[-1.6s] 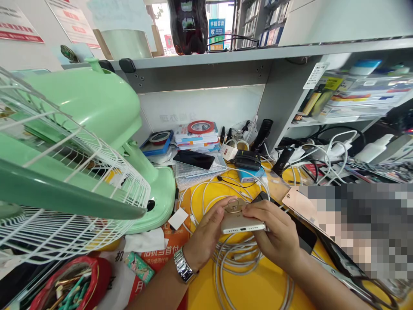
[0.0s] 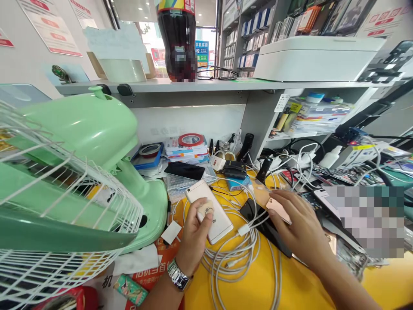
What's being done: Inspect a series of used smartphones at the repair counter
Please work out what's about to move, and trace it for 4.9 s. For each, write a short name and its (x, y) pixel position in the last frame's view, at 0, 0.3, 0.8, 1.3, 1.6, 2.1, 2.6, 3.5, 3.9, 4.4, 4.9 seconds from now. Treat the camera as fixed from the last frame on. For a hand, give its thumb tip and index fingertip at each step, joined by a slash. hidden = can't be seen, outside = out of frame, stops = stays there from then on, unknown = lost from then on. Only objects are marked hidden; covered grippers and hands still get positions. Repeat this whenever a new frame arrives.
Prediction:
white-front smartphone with ring holder: (209, 211) (208, 210) (213, 213) (222, 205) (228, 213) (231, 212) (231, 213) (212, 212) (212, 215) (220, 221) (223, 222)
left hand: (210, 212)/(206, 201) (209, 210)/(192, 189) (215, 218)/(203, 193) (211, 217)/(217, 197) (205, 213)/(214, 202) (209, 216)/(217, 203) (210, 210)/(210, 197) (208, 210)/(210, 199) (197, 204)/(214, 200) (208, 208)/(224, 209) (209, 209)/(231, 210)
right hand: (271, 211)/(269, 196) (227, 202)/(224, 189) (217, 226)/(220, 194) (223, 221)/(216, 199) (237, 199)/(213, 205) (242, 197)/(221, 205) (239, 197)/(221, 203) (221, 220)/(219, 196) (226, 228)/(210, 209) (228, 226)/(216, 216) (226, 224)/(221, 218)

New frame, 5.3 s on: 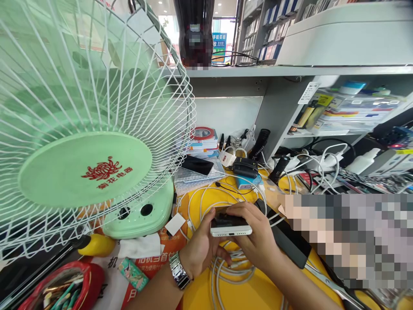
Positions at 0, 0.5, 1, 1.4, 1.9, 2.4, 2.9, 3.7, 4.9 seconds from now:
white-front smartphone with ring holder: (228, 221) (228, 221) (227, 220) (212, 205) (214, 207) (214, 209) (214, 209) (210, 210) (227, 215)
left hand: (217, 205)/(238, 212) (214, 205)/(237, 211) (215, 206)/(229, 204) (200, 200)/(217, 196) (212, 207)/(215, 195) (202, 203)/(217, 196) (204, 202)/(222, 197) (197, 199)/(217, 191) (217, 208)/(220, 199)
right hand: (234, 224)/(227, 217) (235, 225)/(226, 217) (237, 228)/(225, 213) (233, 228)/(222, 199) (237, 219)/(232, 197) (235, 220)/(227, 198) (237, 219)/(228, 201) (233, 240)/(218, 203) (235, 220)/(227, 211)

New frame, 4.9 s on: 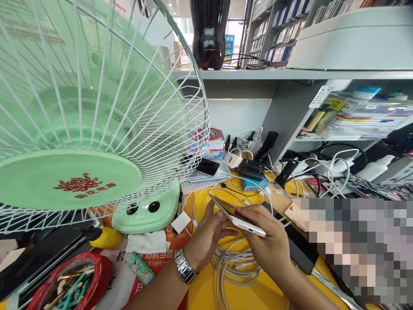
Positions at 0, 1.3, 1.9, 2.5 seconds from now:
white-front smartphone with ring holder: (234, 216) (238, 220) (241, 218) (242, 220)
left hand: (224, 209)/(226, 200) (244, 232)/(239, 208) (240, 222)/(235, 211) (244, 227)/(237, 231)

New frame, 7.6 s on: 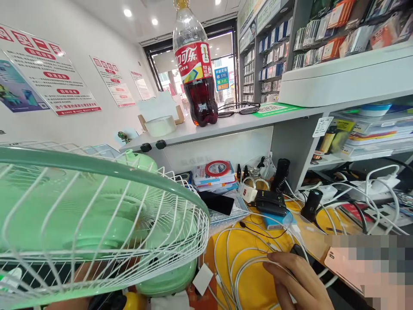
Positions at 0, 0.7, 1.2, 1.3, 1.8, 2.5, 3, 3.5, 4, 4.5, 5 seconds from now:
gold dual-camera Mi smartphone: hidden hidden outside (249, 289) (251, 280) (251, 280) (241, 274) stops
right hand: (284, 275)/(265, 269) (282, 281)/(266, 274) (277, 278)/(263, 269) (273, 268)/(260, 254) (261, 265)/(253, 241) (262, 265)/(253, 239) (256, 304)/(249, 288) outside/(242, 309) outside outside/(250, 286) outside/(250, 288)

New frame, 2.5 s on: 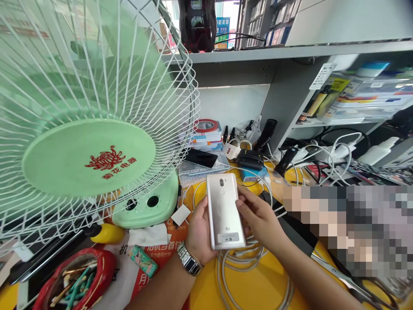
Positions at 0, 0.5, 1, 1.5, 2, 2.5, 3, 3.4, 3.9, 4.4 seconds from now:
gold dual-camera Mi smartphone: (225, 211) (217, 206) (218, 206) (217, 206) (216, 204) (217, 205) (215, 206) (222, 204) (229, 205) (216, 192)
left hand: (210, 196)/(230, 191) (205, 194)/(226, 190) (207, 194)/(229, 188) (205, 194)/(231, 191) (200, 192)/(221, 188) (200, 192)/(226, 186) (212, 194)/(213, 182) (216, 195)/(209, 181) (223, 202)/(223, 185) (217, 196)/(213, 181)
right hand: (237, 199)/(232, 183) (228, 225)/(223, 215) (218, 242)/(215, 229) (218, 239)/(214, 230) (212, 246)/(225, 212) (213, 250)/(224, 214) (217, 251)/(217, 211) (231, 242)/(225, 222) (244, 226)/(235, 225) (229, 216)/(232, 191)

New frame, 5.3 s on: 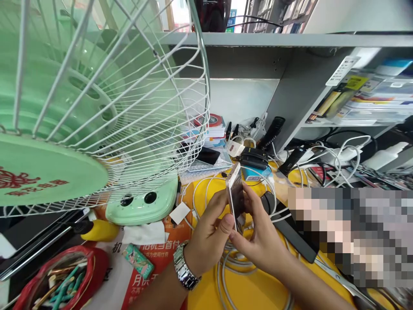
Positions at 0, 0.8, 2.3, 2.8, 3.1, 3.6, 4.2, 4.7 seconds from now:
gold dual-camera Mi smartphone: (236, 197) (246, 211) (256, 215) (252, 224) (241, 223) (235, 225) (214, 210) (220, 215)
left hand: (232, 212)/(236, 185) (238, 227)/(239, 194) unknown
right hand: (229, 227)/(241, 185) (235, 229)/(235, 193) (269, 206)/(231, 207) (253, 203)/(226, 220) (241, 202)/(229, 215) (244, 204)/(226, 226) (252, 206)/(251, 234) (250, 214)/(248, 233)

